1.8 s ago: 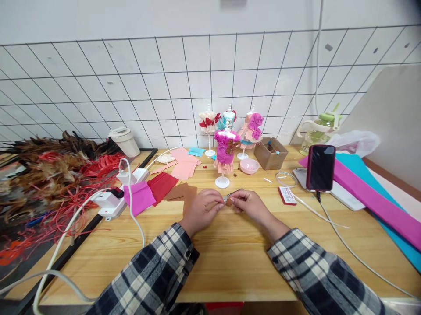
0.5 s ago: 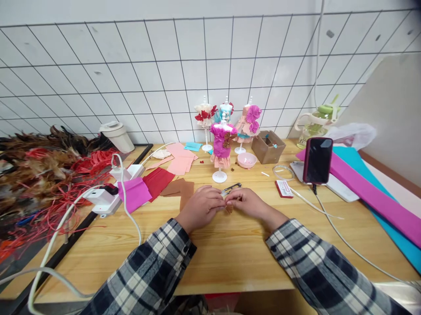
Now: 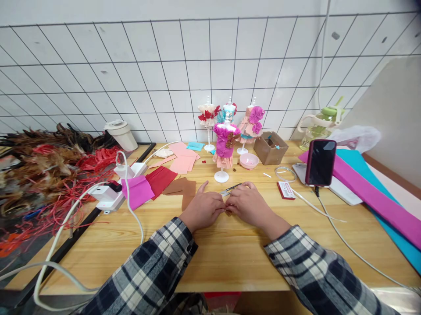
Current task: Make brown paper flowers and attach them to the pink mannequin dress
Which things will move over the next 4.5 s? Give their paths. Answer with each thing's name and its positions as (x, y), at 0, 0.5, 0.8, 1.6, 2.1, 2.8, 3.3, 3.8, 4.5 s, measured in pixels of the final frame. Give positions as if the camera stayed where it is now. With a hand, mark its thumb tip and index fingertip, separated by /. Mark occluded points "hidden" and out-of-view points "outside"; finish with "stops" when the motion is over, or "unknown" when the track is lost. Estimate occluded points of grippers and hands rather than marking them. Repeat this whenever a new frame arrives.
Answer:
small brown paper flower: (226, 208) (222, 197) (223, 194) (225, 194) (221, 198) (223, 198) (222, 198) (210, 197) (217, 188)
left hand: (223, 209)/(227, 213) (223, 199)/(222, 200) (223, 196)/(222, 196) (226, 199)/(224, 200) (225, 199)/(222, 201) (225, 201)/(224, 205) (225, 200)/(225, 197) (219, 196)/(220, 196) (216, 190)/(215, 190)
right hand: (228, 207)/(229, 208) (228, 200)/(228, 204) (225, 197)/(229, 181) (228, 193)/(228, 192) (224, 206)/(221, 184) (225, 202)/(223, 198) (227, 198)/(225, 198) (227, 193)/(223, 187) (226, 194)/(226, 194)

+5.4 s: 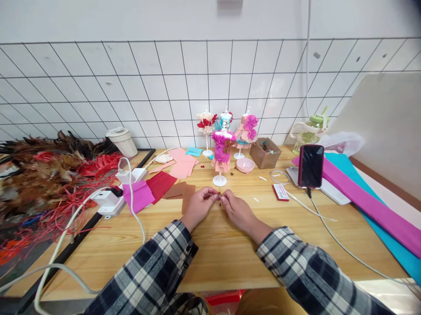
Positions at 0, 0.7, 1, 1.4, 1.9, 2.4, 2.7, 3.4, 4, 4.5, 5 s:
black thread snips: hidden hidden hidden hidden (234, 202) (237, 191) (236, 192) (238, 190) (234, 203) hidden hidden
right hand: (222, 198)/(223, 202) (222, 198)/(221, 202) (221, 199)/(221, 205) (222, 198)/(223, 206) (229, 190)/(222, 204) (227, 195)/(228, 196) (225, 196)/(225, 195) (226, 196)/(227, 197) (231, 190)/(225, 200) (225, 196)/(222, 207) (226, 194)/(223, 205)

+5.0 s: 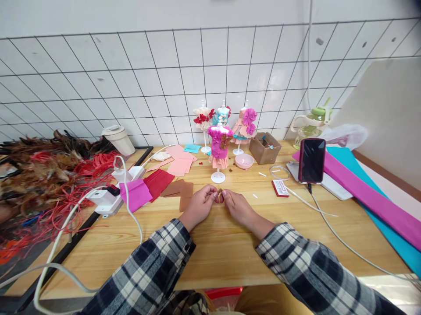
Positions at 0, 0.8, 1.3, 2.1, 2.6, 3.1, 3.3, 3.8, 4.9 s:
left hand: (218, 193)/(218, 196) (218, 193)/(218, 196) (216, 193)/(217, 195) (220, 199)/(222, 192) (218, 194)/(219, 187) (221, 198)/(225, 193) (220, 196)/(222, 190) (221, 196)/(222, 196) (222, 195)/(221, 196)
right hand: (223, 192)/(221, 203) (222, 192)/(223, 204) (222, 192)/(223, 204) (225, 190)/(224, 191) (225, 192)/(224, 186) (225, 192)/(226, 192) (224, 194)/(224, 194) (223, 198)/(224, 198) (221, 195)/(223, 194)

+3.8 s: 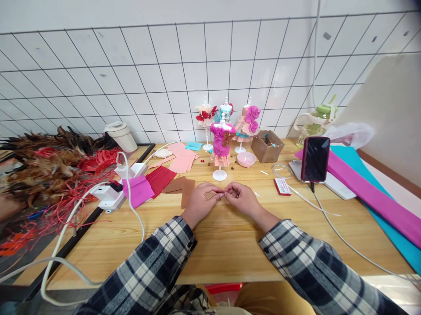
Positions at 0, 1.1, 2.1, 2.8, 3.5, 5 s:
right hand: (225, 195)/(225, 195) (223, 192)/(225, 192) (225, 187)/(227, 189) (226, 188)/(228, 188) (224, 193)/(225, 183) (223, 196)/(226, 197)

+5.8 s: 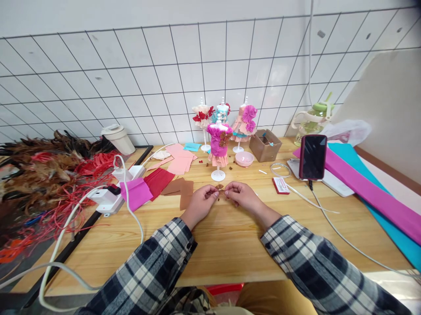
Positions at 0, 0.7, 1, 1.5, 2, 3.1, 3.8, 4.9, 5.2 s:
small brown paper flower: (220, 188) (221, 192) (222, 194) (223, 193) (225, 192) (225, 174) (229, 147) stops
left hand: (220, 193)/(220, 195) (222, 199)/(220, 202) (223, 198)/(222, 196) (223, 196)/(222, 199) (226, 201)/(225, 192) (221, 175)/(218, 171) (219, 174)/(218, 175) (222, 178)/(221, 179) (221, 178)/(220, 179)
right hand: (224, 193)/(226, 193) (224, 194)/(224, 196) (225, 195)/(225, 196) (226, 191)/(225, 193) (227, 192)/(227, 194) (229, 176)/(230, 175) (226, 154)/(236, 150) (229, 155)/(233, 140) (234, 157)/(237, 155)

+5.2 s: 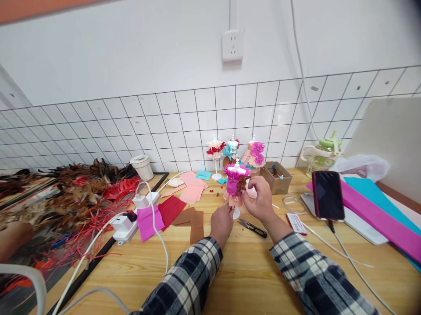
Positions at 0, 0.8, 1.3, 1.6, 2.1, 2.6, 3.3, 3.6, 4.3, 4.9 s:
black thread snips: (253, 228) (253, 228) (253, 228) (245, 226) (248, 220) (246, 222) (244, 225) (251, 227) (242, 223) (246, 242)
large brown paper sheet: (184, 218) (184, 218) (188, 215) (191, 213) (200, 211) (206, 204) (222, 221) (229, 224) (218, 224) (251, 265)
narrow brown paper strip: (197, 227) (197, 227) (197, 227) (199, 230) (209, 234) (209, 234) (209, 234) (209, 234) (209, 234) (212, 228)
left hand: (233, 210)/(232, 210) (231, 207)/(231, 207) (205, 212)/(207, 209) (203, 225)/(194, 226) (196, 215)/(193, 212) (203, 212)/(207, 213) (209, 213)/(211, 216) (204, 215)/(205, 241) (206, 214)/(202, 203) (205, 225)/(208, 219)
right hand: (246, 191)/(248, 190) (248, 213)/(241, 212) (270, 208)/(264, 207) (247, 220)/(247, 220) (250, 222)/(248, 218) (247, 217)/(244, 217) (232, 231)/(232, 227) (242, 220)/(244, 219) (232, 228)/(233, 225) (256, 258)/(247, 256)

